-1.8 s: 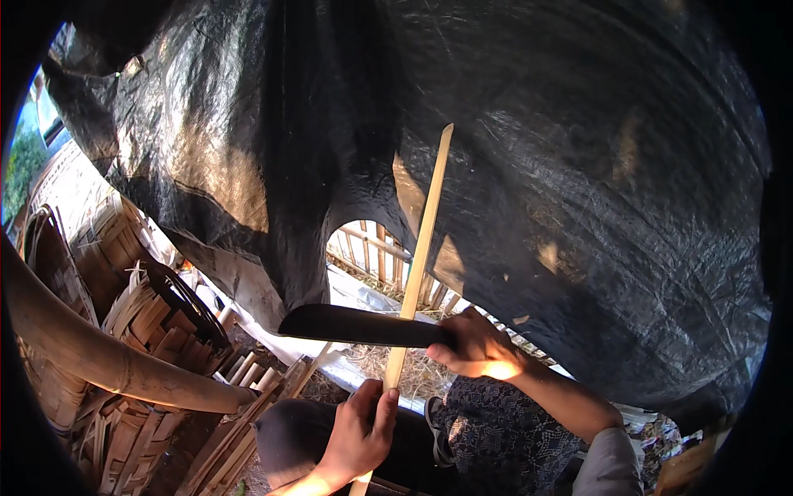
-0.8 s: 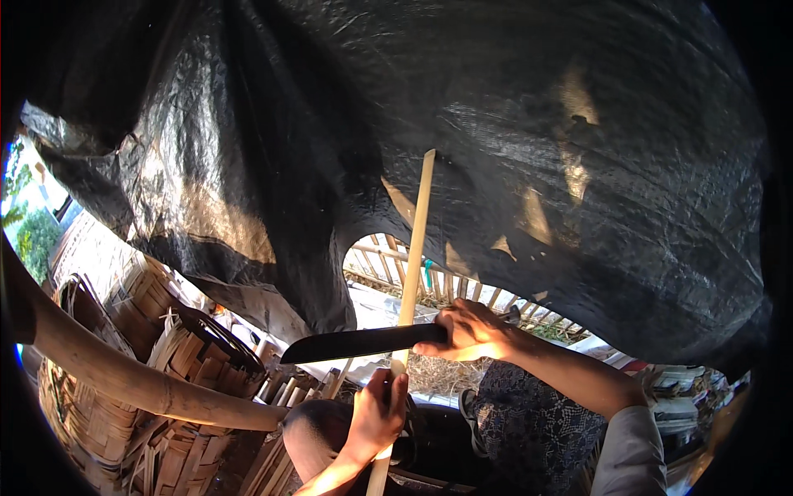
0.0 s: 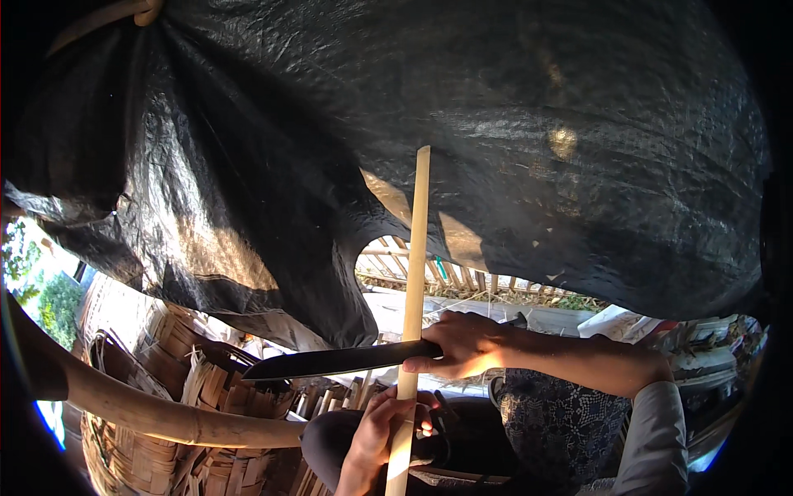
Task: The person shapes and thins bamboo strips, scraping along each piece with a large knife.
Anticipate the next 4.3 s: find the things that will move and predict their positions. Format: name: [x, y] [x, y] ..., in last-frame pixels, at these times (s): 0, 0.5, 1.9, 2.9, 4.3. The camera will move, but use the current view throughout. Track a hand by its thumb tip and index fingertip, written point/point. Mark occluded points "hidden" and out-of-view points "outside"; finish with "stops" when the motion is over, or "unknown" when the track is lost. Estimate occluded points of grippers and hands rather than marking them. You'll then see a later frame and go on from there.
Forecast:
long bamboo strip: [413, 320] [389, 299] [404, 301] [399, 302] [407, 304]
large dark knife: [349, 360] [344, 381] [378, 270] [371, 334] [380, 329]
left hand: [408, 399]/[427, 398] [379, 364]/[404, 389] [395, 375]/[414, 412] [400, 379]/[422, 400] [433, 383]/[421, 398]
right hand: [406, 368]/[437, 361] [404, 384]/[435, 360] [424, 301]/[452, 305] [425, 343]/[459, 327] [435, 340]/[463, 316]

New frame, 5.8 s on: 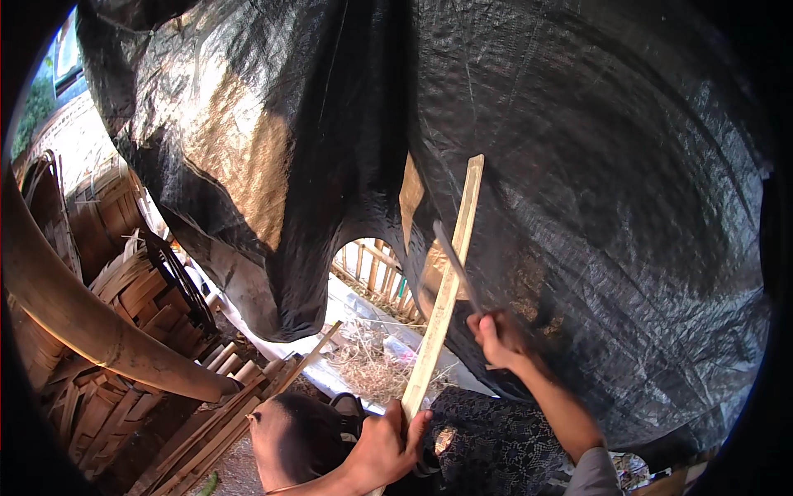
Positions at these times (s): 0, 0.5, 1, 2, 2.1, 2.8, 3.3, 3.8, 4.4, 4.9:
long bamboo strip: [439, 325] [444, 336] [434, 334] [434, 320] [433, 325] [431, 319] [434, 318] [437, 320] [440, 313] [443, 305]
large dark knife: [457, 269] [459, 273] [437, 286] [412, 334] [402, 371] [403, 359] [434, 288] [442, 246] [424, 352] [432, 341]
left hand: [428, 413]/[402, 425] [428, 425]/[408, 421] [426, 421]/[397, 422] [425, 412]/[395, 416] [428, 410]/[398, 412] [426, 403]/[398, 406] [429, 404]/[400, 405] [424, 407]/[405, 409] [426, 413]/[414, 412] [426, 414]/[419, 415]
right hand: [472, 323]/[474, 336] [468, 314]/[473, 322] [461, 332]/[472, 339] [448, 363]/[456, 349] [446, 363]/[459, 345] [445, 348]/[457, 333] [455, 321]/[464, 320] [465, 297]/[471, 316] [455, 336]/[461, 321] [458, 331]/[471, 315]

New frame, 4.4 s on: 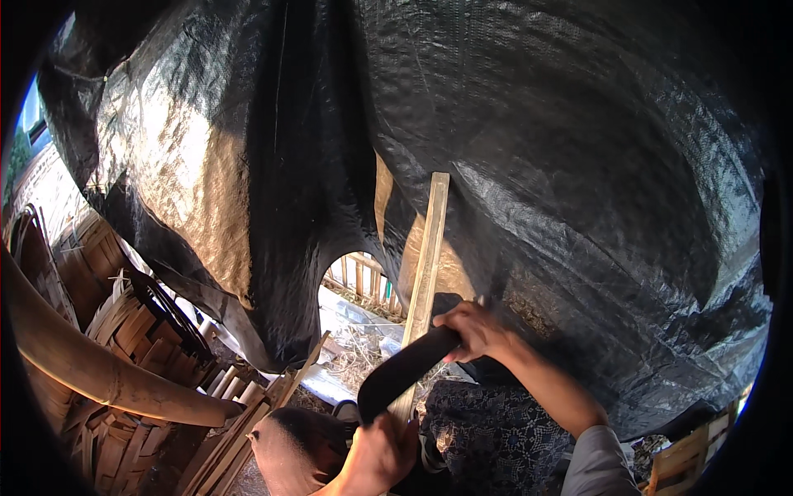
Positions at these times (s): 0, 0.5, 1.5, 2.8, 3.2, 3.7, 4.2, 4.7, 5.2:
long bamboo strip: [416, 327] [419, 319] [400, 315] [408, 335] [410, 345] [400, 368] [407, 359] [425, 348] [420, 368]
large dark knife: [406, 367] [414, 355] [367, 332] [381, 296] [393, 293] [388, 324] [375, 370] [375, 373] [417, 270]
left hand: [411, 431]/[399, 430] [411, 432]/[404, 433] [397, 379]/[397, 377] [407, 372]/[406, 396] [409, 390]/[406, 411] [397, 414]/[393, 433] [403, 419]/[394, 432] [417, 421]/[400, 429] [413, 428]/[399, 438]
right hand: [436, 349]/[445, 330] [438, 344]/[453, 322] [416, 351]/[435, 328] [428, 337]/[439, 331] [430, 334]/[443, 334] [422, 361]/[440, 351] [423, 382]/[442, 363] [426, 376]/[452, 355] [444, 319]/[470, 333]

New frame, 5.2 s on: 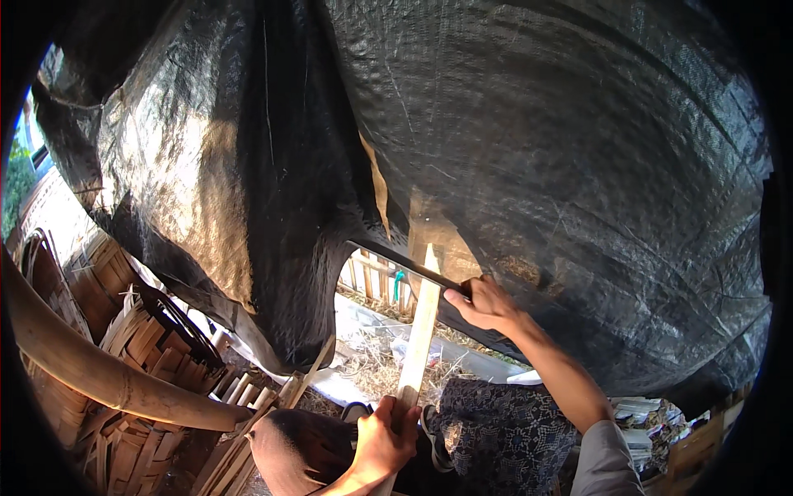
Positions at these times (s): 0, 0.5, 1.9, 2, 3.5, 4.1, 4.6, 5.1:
long bamboo strip: [416, 353] [412, 364] [420, 361] [421, 362] [427, 359] [434, 370] [447, 424] [441, 447]
large dark knife: [406, 263] [414, 275] [408, 350] [415, 349] [429, 283] [504, 225] [425, 400] [446, 397]
left hand: [416, 413]/[403, 424] [413, 421]/[400, 424] [420, 421]/[403, 432] [416, 418]/[401, 430] [422, 396]/[408, 414] [426, 409]/[413, 422] [445, 442]/[436, 452] [435, 468]/[427, 476]
right hand: [436, 305]/[464, 319] [446, 308]/[465, 324] [446, 356]/[471, 350] [451, 355]/[479, 347] [462, 303]/[489, 319] [531, 286]/[542, 308] [468, 437]/[497, 421] [468, 432]/[495, 427]

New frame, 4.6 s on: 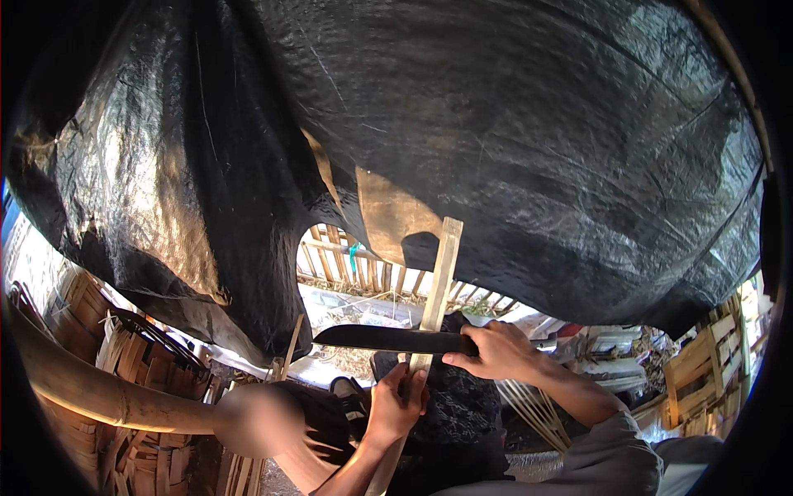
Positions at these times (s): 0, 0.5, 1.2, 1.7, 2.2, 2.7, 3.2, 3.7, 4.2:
long bamboo strip: [423, 356] [428, 387] [426, 391] [427, 382] [434, 372] [434, 375] [414, 365] [430, 355] [439, 348]
large dark knife: [396, 340] [418, 338] [413, 358] [410, 332] [419, 322] [492, 331] [455, 333] [396, 369] [399, 374]
left hand: [426, 373]/[423, 387] [429, 409]/[425, 420] [429, 407]/[427, 418] [430, 405]/[426, 419] [434, 404]/[430, 417] [422, 444]/[411, 434] [417, 421]/[416, 432] [418, 449]/[419, 453] [437, 425]/[429, 427]
right hand: [446, 364]/[471, 347] [448, 365]/[474, 359] [448, 371]/[474, 370] [446, 351]/[473, 348] [451, 329]/[469, 345] [495, 358]/[498, 383] [483, 366]/[483, 373] [441, 391]/[464, 372] [442, 392]/[466, 371]

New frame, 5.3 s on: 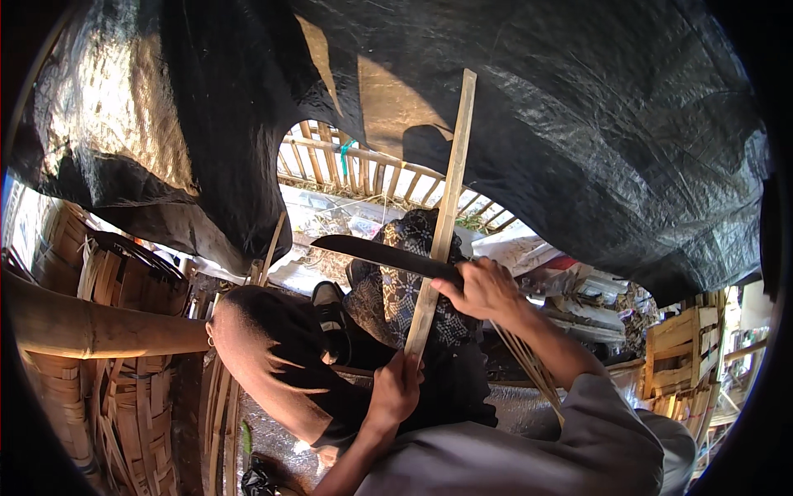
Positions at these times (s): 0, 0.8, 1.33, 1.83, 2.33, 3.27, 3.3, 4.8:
long bamboo strip: [437, 257] [428, 238] [418, 246] [407, 254] [405, 243] [404, 248] [402, 246] [371, 256]
large dark knife: [389, 257] [400, 248] [395, 258] [394, 215] [375, 266] [397, 222] [378, 246] [441, 143]
left hand: [415, 354]/[419, 364] [403, 358]/[405, 372] [399, 363]/[402, 379] [393, 366]/[398, 385] [386, 367]/[389, 386] [387, 360]/[392, 381] [386, 363]/[391, 382] [326, 428]/[329, 419]
right hand: [434, 287]/[466, 285] [438, 283]/[468, 282] [437, 272]/[473, 273] [430, 247]/[471, 252] [417, 277]/[452, 258] [430, 236]/[466, 248] [426, 253]/[464, 255] [462, 175]/[461, 212]

